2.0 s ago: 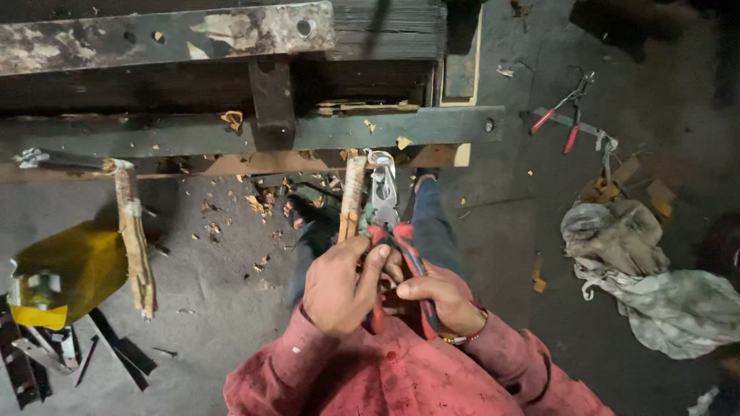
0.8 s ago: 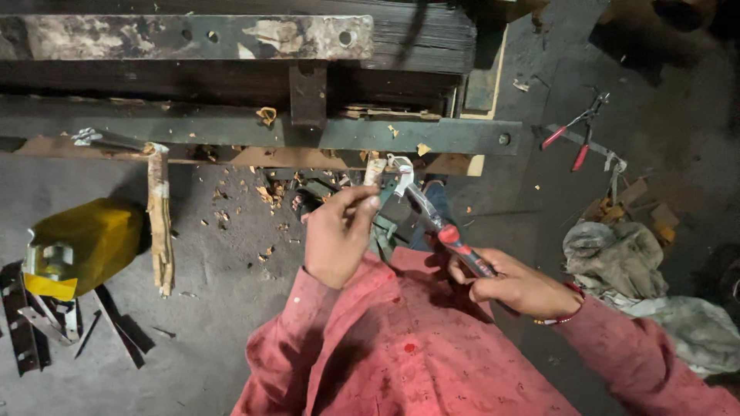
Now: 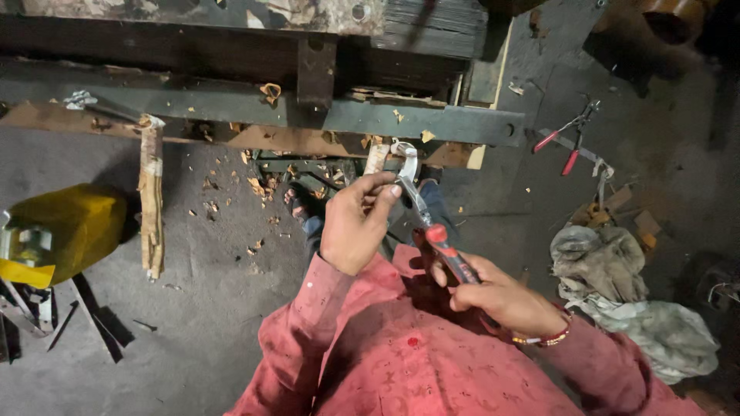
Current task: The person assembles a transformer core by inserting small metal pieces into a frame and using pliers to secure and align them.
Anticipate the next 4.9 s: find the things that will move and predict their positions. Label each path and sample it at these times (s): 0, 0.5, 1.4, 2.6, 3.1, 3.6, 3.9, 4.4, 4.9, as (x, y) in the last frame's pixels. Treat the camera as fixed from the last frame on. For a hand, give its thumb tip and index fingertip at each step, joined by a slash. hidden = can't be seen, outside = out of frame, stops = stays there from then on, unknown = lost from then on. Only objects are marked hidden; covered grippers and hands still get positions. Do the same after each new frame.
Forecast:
combination pliers with red and black handles: (436, 237) (437, 232) (465, 228) (478, 240) (464, 227) (448, 220) (436, 217) (456, 230) (458, 238)
left hand: (394, 190)/(393, 177) (396, 189)/(392, 174) (397, 179)/(408, 190) (401, 172)/(403, 177) (399, 162)/(389, 163) (373, 174)/(383, 180) (378, 177)/(386, 185) (404, 197)/(396, 178) (404, 167)/(399, 174)
right hand: (451, 297)/(442, 283) (448, 294)/(445, 278) (510, 276)/(497, 266) (507, 292)/(483, 265) (475, 279)/(476, 258) (468, 265)/(467, 251) (460, 265)/(455, 252) (468, 280)/(461, 263) (461, 291)/(459, 274)

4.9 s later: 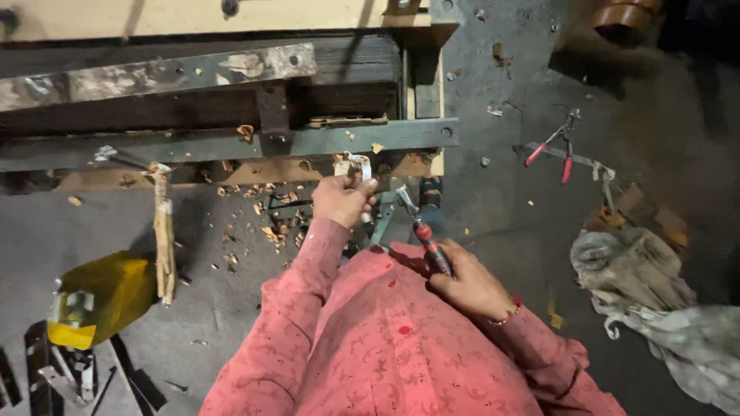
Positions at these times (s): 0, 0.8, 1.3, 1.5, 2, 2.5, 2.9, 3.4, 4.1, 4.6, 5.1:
combination pliers with red and black handles: (423, 233) (377, 246) (366, 247) (367, 247) (372, 250) (378, 244) (379, 239) (372, 243) (394, 218) (398, 218) (383, 221)
left hand: (372, 183)/(370, 192) (372, 227)/(379, 237) (363, 231)/(366, 234) (363, 232)/(365, 235) (363, 232)/(370, 238) (370, 230)/(378, 232) (371, 228)/(378, 229) (365, 237)/(370, 234) (344, 168)/(343, 161) (343, 171)/(338, 162) (340, 178)/(340, 163)
right hand: (433, 280)/(432, 267) (399, 302)/(371, 257) (387, 296)/(363, 266) (381, 297)/(360, 266) (385, 296)/(378, 277) (398, 289)/(394, 269) (398, 289)/(385, 266) (393, 298)/(367, 264) (419, 267)/(389, 250) (422, 268)/(392, 251) (412, 261)/(377, 245)

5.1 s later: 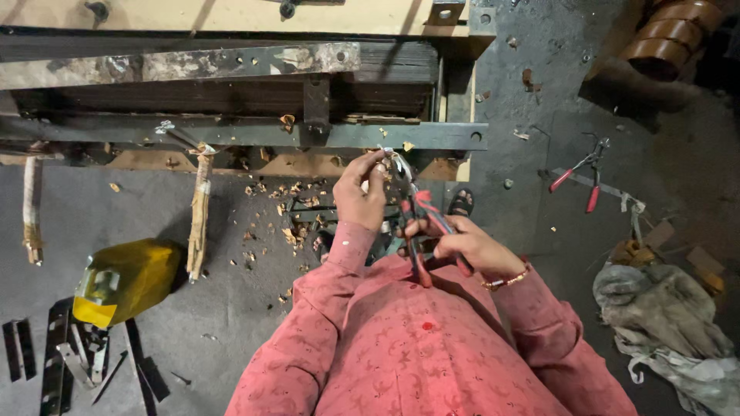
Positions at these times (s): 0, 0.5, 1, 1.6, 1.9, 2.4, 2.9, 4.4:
combination pliers with red and black handles: (417, 209) (415, 207) (417, 210) (412, 210) (420, 204) (433, 221) (417, 215) (410, 215)
left hand: (378, 168)/(379, 154) (377, 166)/(380, 154) (376, 165)/(377, 154) (374, 167)/(380, 153) (381, 164)/(379, 156) (382, 162)/(382, 155) (382, 164)/(379, 160) (370, 168)/(367, 166)
right hand: (443, 249)/(410, 233) (444, 251)/(424, 236) (436, 264)/(402, 236) (441, 257)/(413, 237) (457, 244)/(428, 231) (462, 270)/(427, 246) (455, 261)/(413, 240) (439, 261)/(417, 247)

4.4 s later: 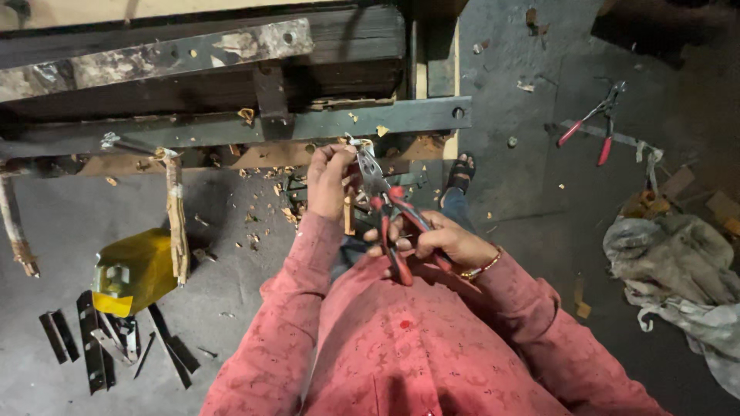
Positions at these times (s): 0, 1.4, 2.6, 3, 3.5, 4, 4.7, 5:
combination pliers with red and black handles: (387, 206) (361, 215) (354, 221) (353, 222) (344, 227) (356, 225) (353, 231) (352, 233)
left hand: (347, 152)/(345, 150) (341, 161)/(346, 166) (355, 220)/(366, 215) (355, 220)/(367, 216) (340, 225)/(365, 233) (360, 233)/(381, 229) (356, 252)/(373, 243) (356, 255)/(372, 241)
right hand: (422, 253)/(398, 239) (374, 263)/(359, 239) (355, 265)/(353, 245) (357, 264)/(343, 242) (342, 244)/(329, 232) (368, 250)/(361, 228) (365, 249)/(350, 232) (365, 251)/(352, 237)

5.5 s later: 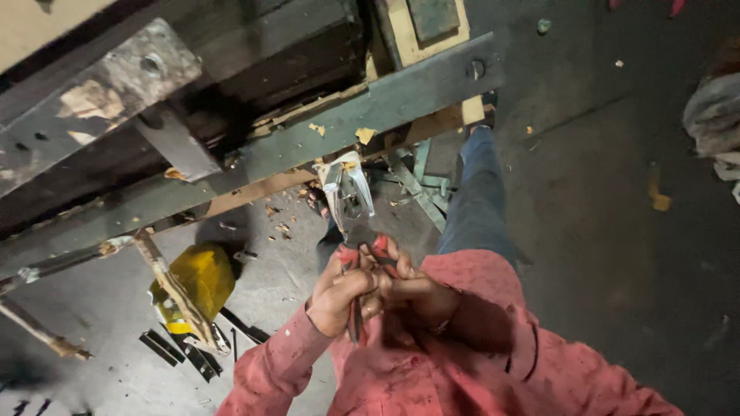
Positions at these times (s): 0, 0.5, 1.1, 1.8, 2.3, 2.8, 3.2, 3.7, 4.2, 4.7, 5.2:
combination pliers with red and black handles: (364, 258) (358, 256) (376, 244) (368, 248) (358, 249) (438, 224) (434, 218) (420, 220) (396, 238) (386, 264) (387, 258)
left hand: (370, 282)/(390, 252) (368, 281)/(389, 253) (394, 275)/(408, 241) (380, 288)/(393, 251) (371, 273)/(386, 240) (335, 182)/(308, 161) (342, 157)/(312, 137) (343, 179)/(354, 166) (334, 184)/(356, 170) (335, 187)/(350, 200) (336, 186)/(349, 169)
right hand: (381, 283)/(364, 246) (381, 284)/(369, 232) (421, 259)/(386, 229) (434, 276)/(386, 261) (382, 254)/(345, 261) (450, 287)/(456, 281) (435, 278)/(436, 272) (464, 289)/(459, 277) (452, 317)/(427, 286) (417, 356)/(406, 337) (417, 342)/(391, 314)

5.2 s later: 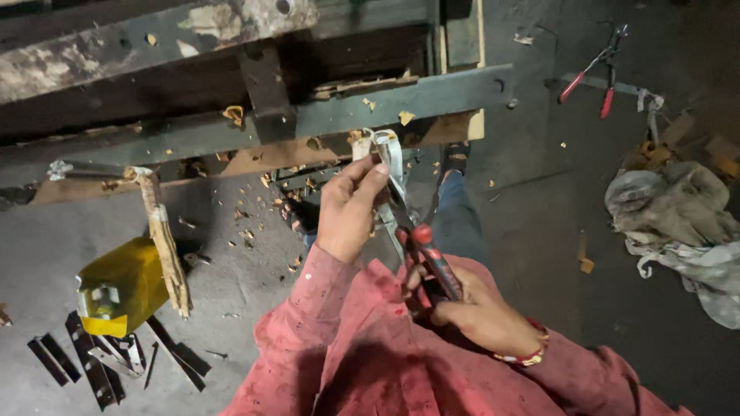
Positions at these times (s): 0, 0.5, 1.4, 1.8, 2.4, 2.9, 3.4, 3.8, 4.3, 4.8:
combination pliers with red and black handles: (416, 238) (425, 222) (429, 221) (422, 209) (411, 214) (421, 214) (440, 229) (447, 226) (443, 216) (432, 212)
left hand: (381, 169)/(390, 161) (371, 161)/(384, 156) (387, 173)/(387, 153) (376, 160)/(389, 154) (382, 163)/(391, 147) (379, 161)/(388, 141) (387, 159)/(391, 169) (376, 144)/(382, 161) (361, 141)/(374, 149) (382, 183)/(384, 173)
right hand: (433, 319)/(412, 290) (449, 296)/(446, 283) (450, 288)/(443, 277) (437, 288)/(427, 264) (435, 282)/(428, 269) (429, 285)/(422, 262) (446, 285)/(453, 274) (454, 284)/(454, 266) (453, 277)/(444, 254) (457, 279)/(441, 265)

